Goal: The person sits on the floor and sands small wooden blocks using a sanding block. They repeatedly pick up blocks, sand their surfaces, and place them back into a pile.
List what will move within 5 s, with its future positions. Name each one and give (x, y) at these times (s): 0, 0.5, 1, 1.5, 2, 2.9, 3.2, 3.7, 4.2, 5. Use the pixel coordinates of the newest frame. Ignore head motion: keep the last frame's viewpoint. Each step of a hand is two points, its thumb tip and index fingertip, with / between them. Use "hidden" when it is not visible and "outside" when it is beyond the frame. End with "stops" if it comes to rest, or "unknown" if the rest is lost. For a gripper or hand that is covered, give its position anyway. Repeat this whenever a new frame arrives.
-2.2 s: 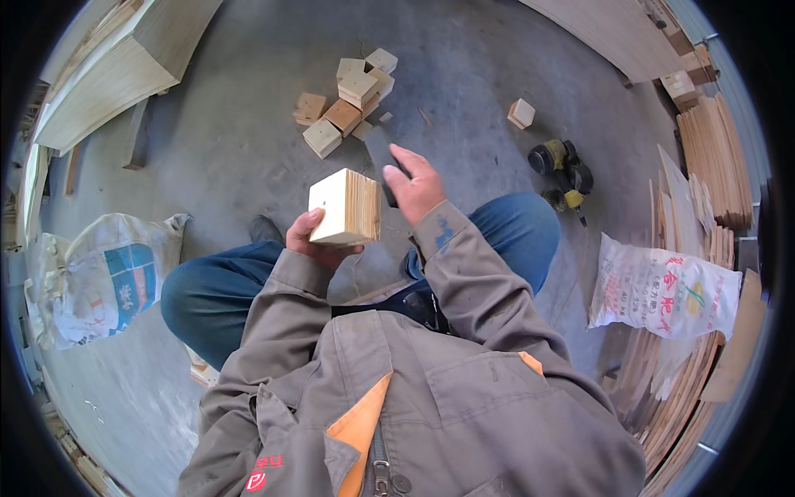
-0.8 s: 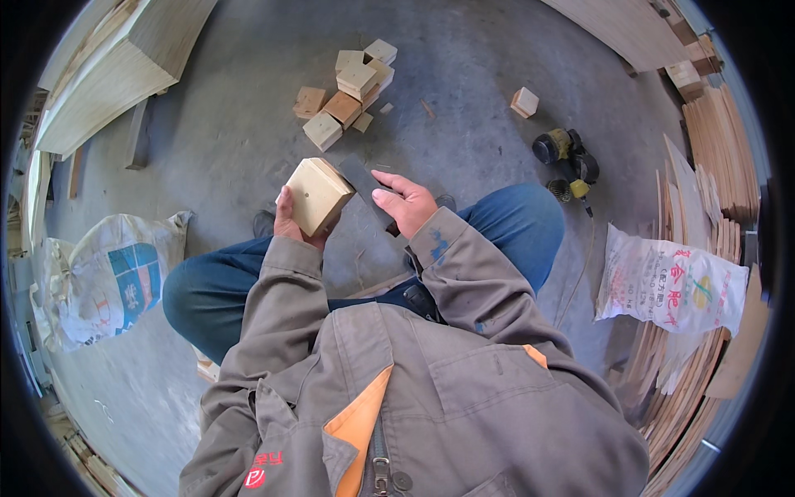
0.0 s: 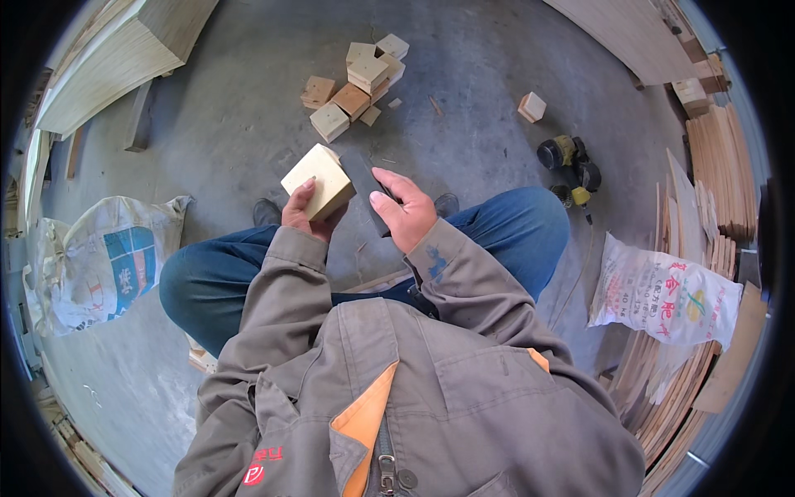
pale plywood block: (318, 181) (318, 182) (328, 181) (339, 187) (332, 188) (354, 208) (353, 208) (322, 189) (343, 198) (334, 192)
dark gray sanding block: (369, 190) (368, 193) (391, 171) (399, 176) (376, 173) (412, 168) (401, 161) (369, 180) (383, 169) (375, 176)
left hand: (311, 182)/(318, 174) (307, 182)/(321, 171) (310, 184)/(327, 167) (316, 191)/(340, 167) (318, 191)/(335, 173) (331, 212)/(354, 185) (341, 213)/(358, 189) (312, 191)/(328, 172) (331, 198)/(343, 181) (322, 194)/(336, 176)
right hand: (376, 196)/(377, 171) (378, 200)/(380, 172) (402, 178)/(405, 157) (402, 182)/(411, 162) (378, 191)/(386, 162) (414, 175)/(425, 154) (402, 175)/(412, 146) (372, 209)/(377, 173) (390, 183)/(395, 153) (379, 194)/(385, 162)

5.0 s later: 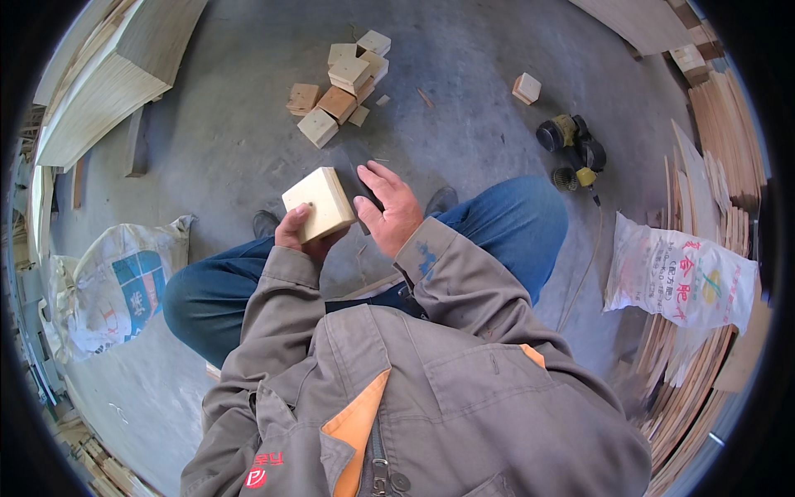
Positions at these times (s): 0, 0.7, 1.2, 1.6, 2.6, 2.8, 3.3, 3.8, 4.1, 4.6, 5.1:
pale plywood block: (318, 204) (318, 207) (311, 196) (308, 193) (304, 192) (304, 194) (328, 201) (328, 206) (318, 210) (338, 213) (322, 205)
dark gray sanding block: (355, 184) (357, 185) (359, 183) (363, 195) (367, 188) (362, 194) (385, 173) (358, 186) (343, 199) (370, 191) (359, 197)
left hand: (304, 208)/(321, 186) (309, 210)/(319, 186) (295, 203)/(310, 181) (292, 199)/(307, 180) (285, 200)/(301, 176) (287, 201)/(301, 179) (338, 217)/(308, 176) (350, 226)/(316, 182) (349, 221)/(314, 181) (328, 224)/(305, 180) (297, 195)/(312, 183)
right hand: (360, 202)/(364, 169) (363, 201)/(367, 169) (365, 201)/(368, 166) (369, 210)/(370, 177) (370, 205)/(376, 172) (366, 207)/(370, 176) (387, 182)/(396, 161) (366, 205)/(366, 178) (357, 225)/(352, 197) (380, 202)/(379, 176) (363, 209)/(367, 183)

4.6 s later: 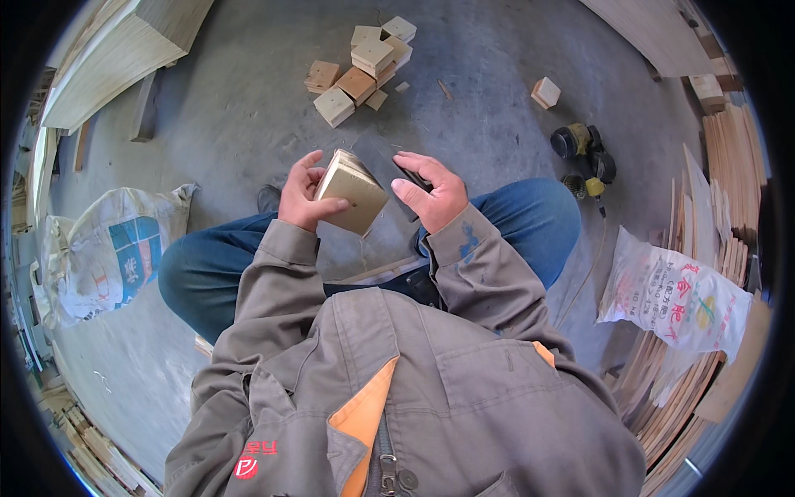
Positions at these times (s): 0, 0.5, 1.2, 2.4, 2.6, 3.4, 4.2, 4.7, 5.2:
pale plywood block: (352, 193) (336, 183) (335, 182) (342, 191) (334, 187) (347, 192) (355, 194) (328, 182) (360, 202)
dark gray sanding block: (389, 173) (376, 178) (372, 179) (365, 149) (378, 194) (374, 146) (391, 120) (369, 176) (389, 140)
left hand: (342, 202)/(320, 155) (311, 169)/(328, 159) (327, 171)/(326, 161) (339, 179)/(335, 167) (324, 173)/(326, 166) (347, 179)/(340, 170) (346, 182)/(351, 172) (317, 171)/(328, 165) (347, 196)/(359, 167)
right hand: (399, 185)/(399, 159) (380, 190)/(386, 164) (377, 204)/(375, 170) (367, 180)/(362, 152) (378, 224)/(371, 196) (372, 172)/(367, 148) (391, 132)/(395, 109) (378, 183)/(379, 157) (398, 144)/(401, 123)

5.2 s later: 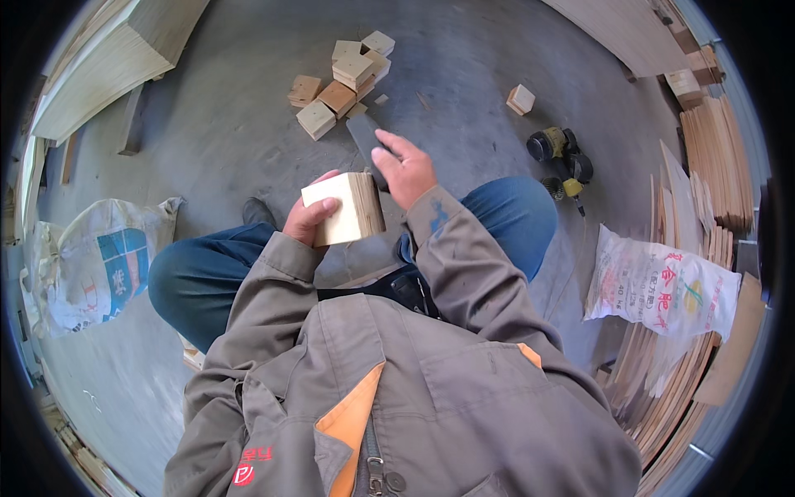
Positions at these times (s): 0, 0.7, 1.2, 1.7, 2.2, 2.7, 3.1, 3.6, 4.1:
pale plywood block: (344, 207) (334, 203) (348, 198) (324, 196) (337, 188) (327, 196) (325, 190) (277, 173) (88, 263)
dark gray sanding block: (370, 148) (390, 179) (385, 172) (348, 184) (388, 182) (355, 189) (377, 167) (373, 191) (385, 183)
left hand: (332, 201)/(342, 176) (340, 208)/(321, 163) (357, 225)/(327, 166) (354, 214)/(320, 165) (350, 209)/(315, 162) (344, 208)/(315, 168) (306, 186)/(319, 166) (246, 177)/(260, 162) (70, 291)/(75, 263)
right hand: (379, 152)/(381, 132) (399, 187)/(396, 171) (396, 178)/(396, 160) (356, 211)/(355, 181) (395, 182)/(395, 169) (370, 197)/(365, 171) (389, 170)/(387, 154) (378, 186)/(382, 174) (390, 177)/(391, 166)

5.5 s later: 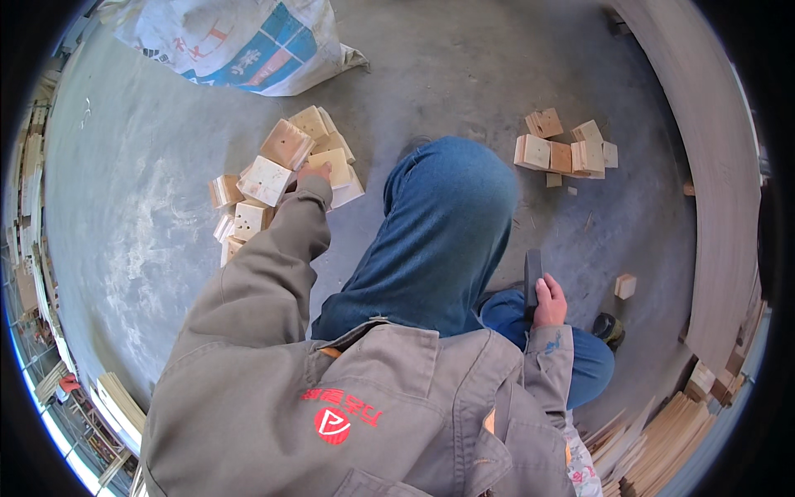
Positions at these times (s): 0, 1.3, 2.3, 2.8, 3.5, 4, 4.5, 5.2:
dark gray sanding block: (533, 278) (531, 277) (524, 275) (524, 275) (531, 271) (538, 268) (600, 296) (601, 298)
left hand: (331, 166)/(315, 161) (346, 185)/(334, 175) (363, 188)/(344, 173) (320, 170)/(314, 168) (318, 167)/(319, 166) (309, 144)/(312, 146) (356, 10)/(354, 10) (577, 164)/(581, 118)

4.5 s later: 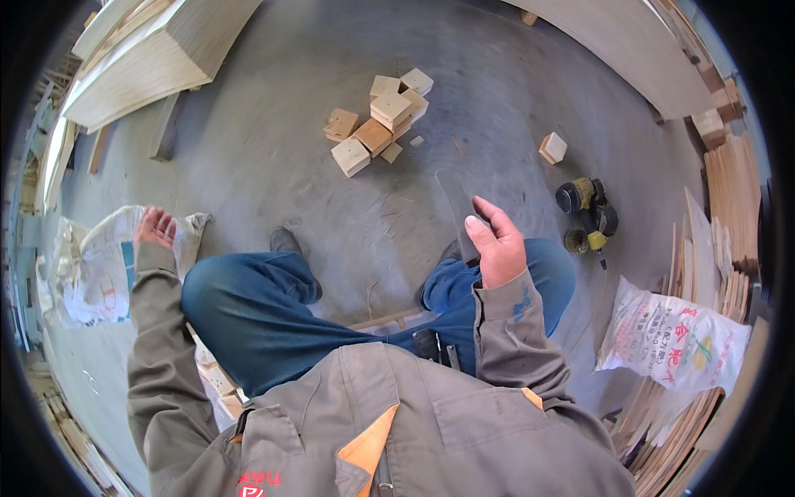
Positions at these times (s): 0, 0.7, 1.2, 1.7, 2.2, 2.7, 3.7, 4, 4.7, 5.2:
dark gray sanding block: (458, 214) (454, 217) (460, 208) (467, 217) (422, 232) (417, 257) (384, 249) (401, 256) (391, 258) (402, 249)
pale plywood block: (391, 109) (391, 109) (387, 112) (366, 160) (385, 242) (375, 236) (347, 229) (363, 231) (350, 230) (361, 231)
left hand: (151, 211)/(155, 207) (379, 127)/(348, 94) (387, 123)/(366, 99) (351, 157)/(349, 168) (358, 261)/(372, 243) (346, 255)/(351, 232) (341, 237)/(349, 224) (362, 235)/(354, 219) (345, 232)/(332, 213) (351, 233)/(347, 216)
right hand: (469, 220)/(475, 199) (468, 232)/(465, 213) (479, 218)/(468, 206) (482, 231)/(479, 211) (440, 233)/(433, 212) (432, 238)/(415, 219) (383, 270)/(399, 233) (399, 280)/(414, 241) (397, 269)/(405, 235) (402, 259)/(414, 224)

